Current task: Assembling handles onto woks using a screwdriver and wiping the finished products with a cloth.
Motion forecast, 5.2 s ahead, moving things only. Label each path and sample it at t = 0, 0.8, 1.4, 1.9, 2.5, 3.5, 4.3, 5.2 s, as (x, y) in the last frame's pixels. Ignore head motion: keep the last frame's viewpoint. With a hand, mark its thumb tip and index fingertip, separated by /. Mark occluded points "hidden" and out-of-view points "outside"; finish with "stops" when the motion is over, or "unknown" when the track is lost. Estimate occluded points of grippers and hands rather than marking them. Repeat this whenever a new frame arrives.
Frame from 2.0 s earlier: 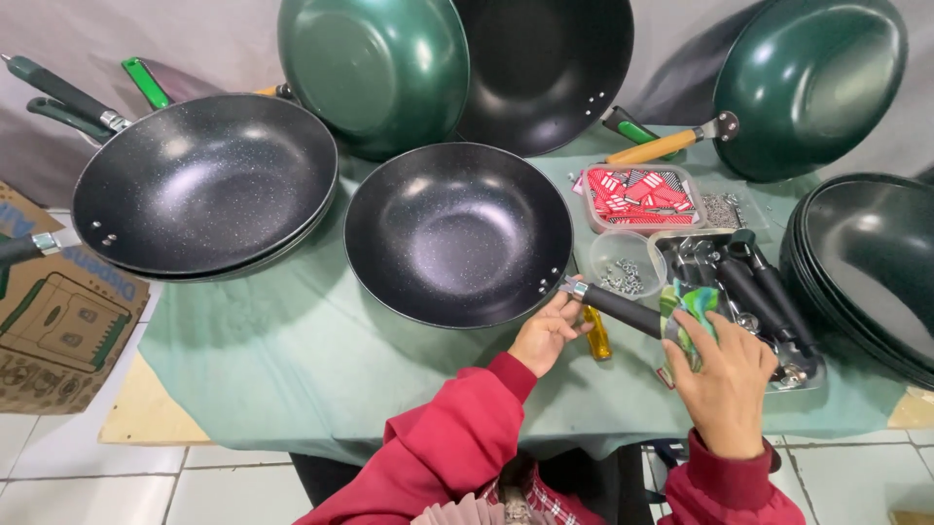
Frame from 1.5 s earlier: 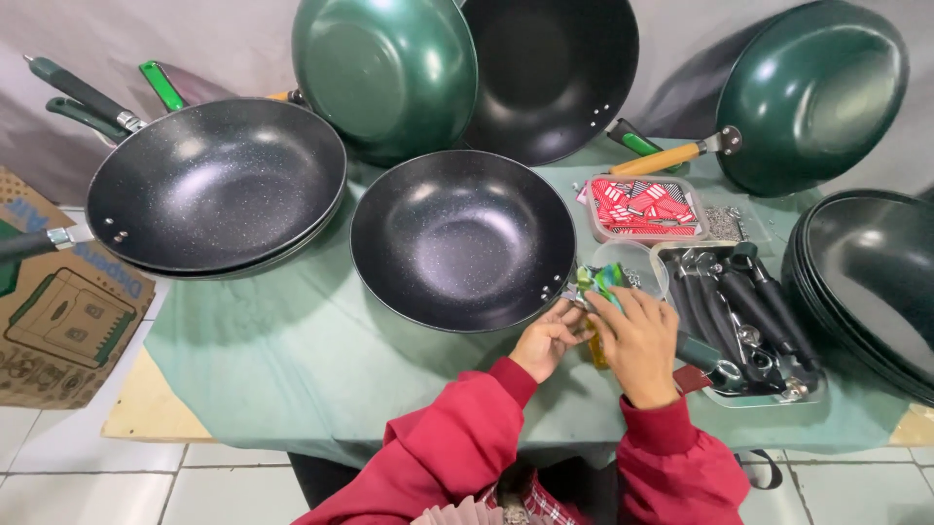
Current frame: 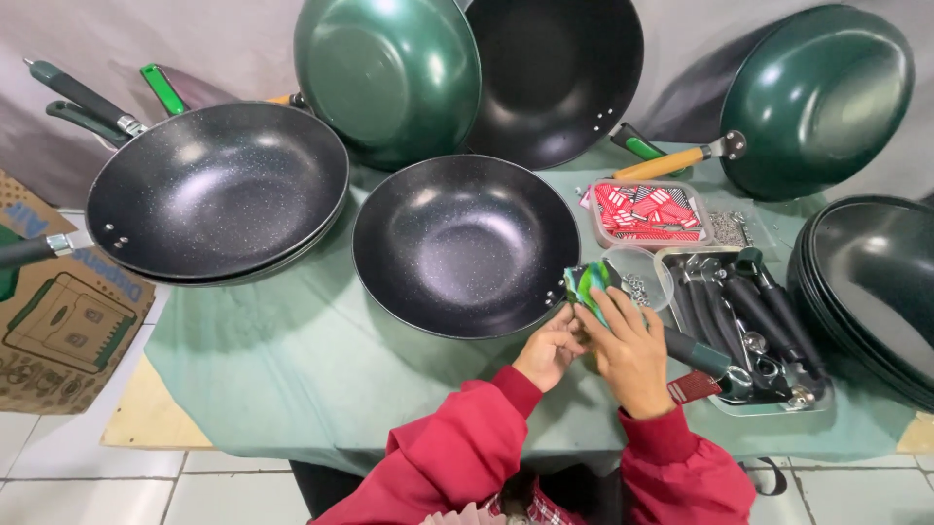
green patterned cloth: (590, 289) (615, 298) (657, 315) (682, 337) (627, 303) (689, 340) (681, 337) (671, 326)
right hand: (588, 323)/(578, 310) (614, 332)/(602, 320) (640, 322)/(651, 318) (668, 334)/(683, 329) (611, 337)/(613, 324) (691, 369)/(676, 372) (675, 360)/(676, 331) (665, 355)/(661, 331)

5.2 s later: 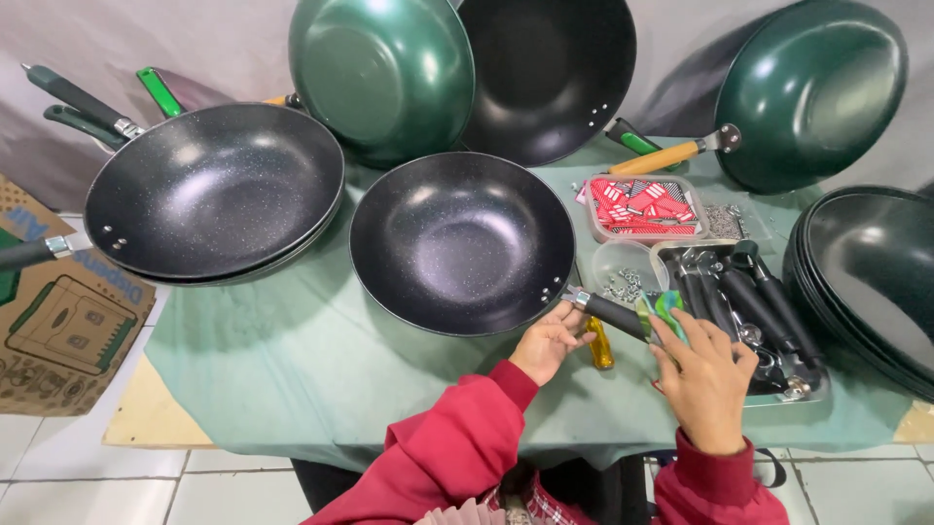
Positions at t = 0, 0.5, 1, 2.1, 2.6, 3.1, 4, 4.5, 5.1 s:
green wok with black interior and tagged black handle: (463, 244) (463, 243) (463, 243) (466, 250) (466, 246) (488, 255) (496, 209) (492, 210) (508, 220)
green patterned cloth: (663, 315) (616, 296) (613, 293) (615, 370) (572, 343) (590, 328) (609, 242) (604, 158) (623, 138)
left hand: (573, 343)/(589, 295) (573, 342)/(589, 292) (573, 342)/(590, 294) (542, 362)/(559, 321) (508, 343)/(504, 331) (519, 316)/(513, 314) (376, 267)/(398, 263) (375, 285)/(399, 266) (354, 265)/(381, 259)
right hand: (657, 345)/(653, 321) (607, 323)/(603, 313) (598, 315)/(596, 302) (621, 392)/(605, 385) (574, 344)/(577, 321) (600, 335)/(613, 313) (614, 238)/(637, 221) (612, 167)/(614, 152) (627, 146)/(623, 147)

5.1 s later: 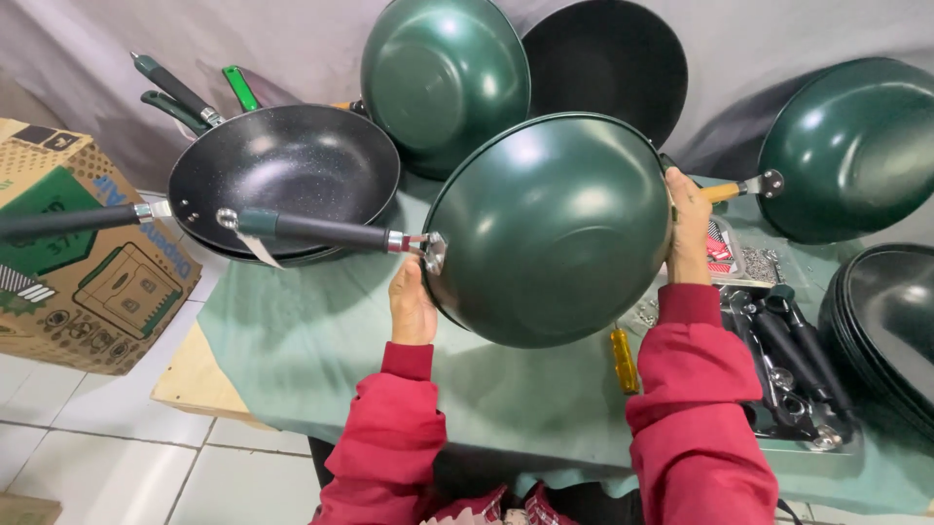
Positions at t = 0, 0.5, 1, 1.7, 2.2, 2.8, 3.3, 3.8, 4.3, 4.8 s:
green wok with black interior and tagged black handle: (549, 230) (554, 221) (548, 212) (540, 217) (542, 217) (534, 215) stops
green patterned cloth: (667, 166) (666, 124) (518, 266) (434, 205) (563, 138) (572, 122) (557, 207) (626, 254) (533, 204) (465, 167)
left hand: (410, 251)/(432, 250) (429, 247)/(444, 262) (421, 246)/(442, 266) (400, 230)/(430, 265) (416, 263)/(440, 263) (412, 268)/(437, 265) (411, 254)/(439, 251) (413, 266)/(435, 266) (408, 254)/(437, 251) (409, 270)/(431, 269)
right hand: (670, 173)/(665, 175) (663, 118)/(673, 104) (504, 310)/(506, 296) (426, 246)/(423, 230) (572, 163)/(563, 139) (576, 139)/(568, 116) (544, 237)/(539, 216) (615, 272)/(633, 246) (518, 248)/(514, 222) (459, 206)/(453, 192)

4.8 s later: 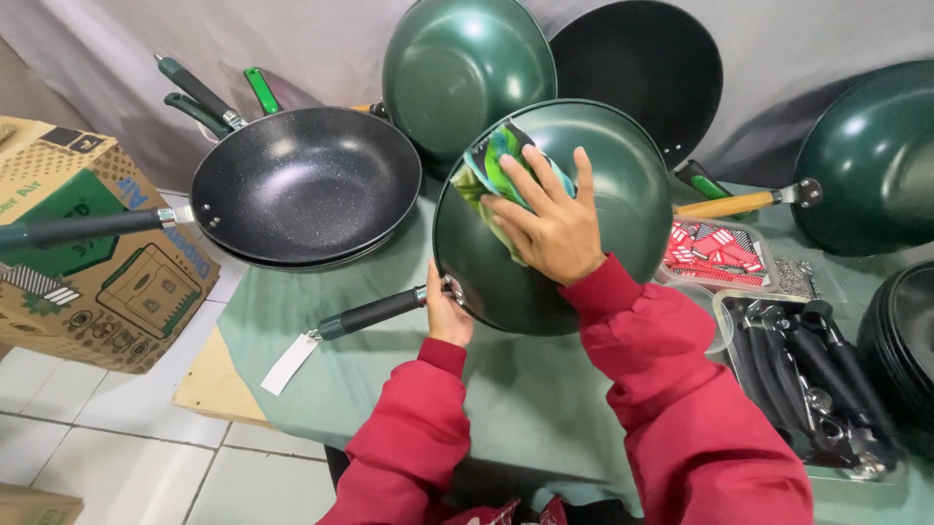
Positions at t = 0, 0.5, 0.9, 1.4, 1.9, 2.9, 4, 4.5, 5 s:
green patterned cloth: (499, 172) (510, 324) (494, 309) (609, 305) (613, 299) (635, 200) (513, 128) (642, 170) (494, 144)
left hand: (431, 272)/(453, 271) (434, 253)/(462, 252) (439, 247)/(464, 257) (439, 271)/(459, 273) (435, 270)/(457, 270) (437, 266)/(459, 268) (436, 251)/(465, 249) (438, 265)/(463, 264) (433, 253)/(461, 251)
right hand: (493, 212)/(487, 197) (525, 344)/(505, 334) (508, 336)/(489, 324) (618, 331)/(602, 319) (600, 327)/(604, 306) (619, 234)/(620, 213) (497, 169)/(500, 158) (624, 203)/(623, 184) (489, 185)/(486, 179)

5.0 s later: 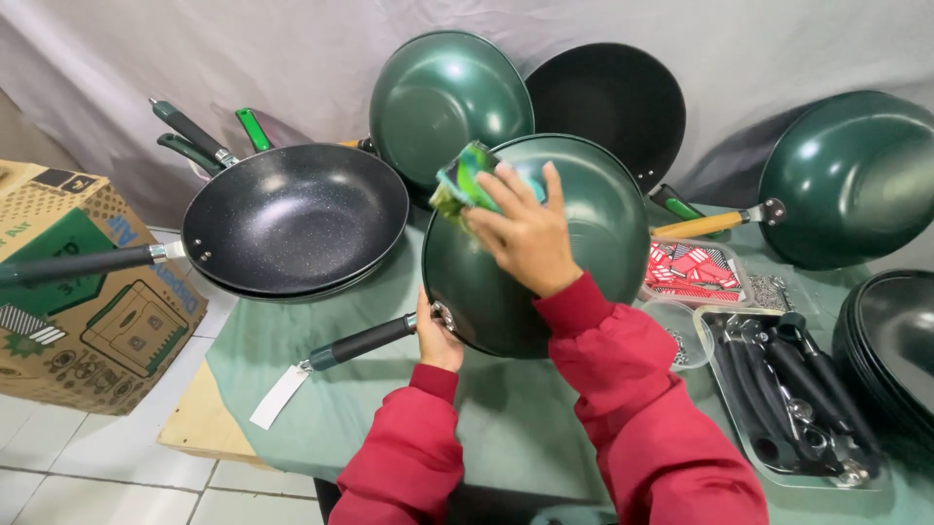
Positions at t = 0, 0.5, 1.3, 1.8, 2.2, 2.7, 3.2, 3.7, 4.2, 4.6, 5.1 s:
green patterned cloth: (471, 182) (657, 224) (612, 325) (534, 264) (550, 182) (472, 313) (494, 260) (558, 333) (561, 326) (630, 192) (554, 224)
left hand: (419, 284)/(446, 280) (425, 290)/(447, 289) (424, 295)/(445, 300) (430, 289)/(450, 298) (428, 290)/(447, 308) (431, 286)/(466, 279) (428, 288)/(448, 304) stops
right hand: (469, 219)/(466, 213) (659, 239)/(657, 222) (601, 334)/(629, 313) (516, 310)/(528, 274) (539, 213)/(540, 186) (479, 343)/(469, 333) (490, 304)/(480, 281) (566, 364)/(554, 353) (547, 362)/(547, 342) (618, 213)/(623, 189) (542, 266)/(539, 245)

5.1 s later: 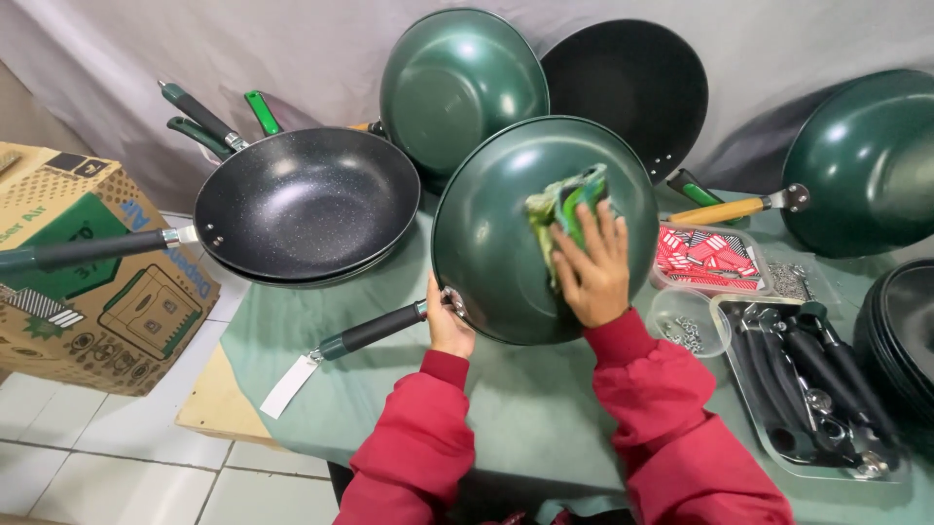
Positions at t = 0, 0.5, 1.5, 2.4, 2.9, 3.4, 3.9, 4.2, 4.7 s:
green patterned cloth: (566, 207) (485, 139) (542, 300) (462, 173) (659, 180) (654, 268) (611, 309) (643, 220) (519, 204)
left hand: (430, 280)/(450, 289) (432, 280)/(454, 279) (436, 281)/(457, 282) (434, 257)/(466, 257) (432, 274)/(451, 288) stops
right hand: (553, 250)/(551, 228) (471, 178)/(473, 170) (525, 343)/(524, 321) (448, 214)/(453, 208) (658, 195)/(657, 178) (646, 281)/(662, 258) (566, 353)/(590, 316) (614, 254)/(626, 222) (507, 257)/(501, 227)

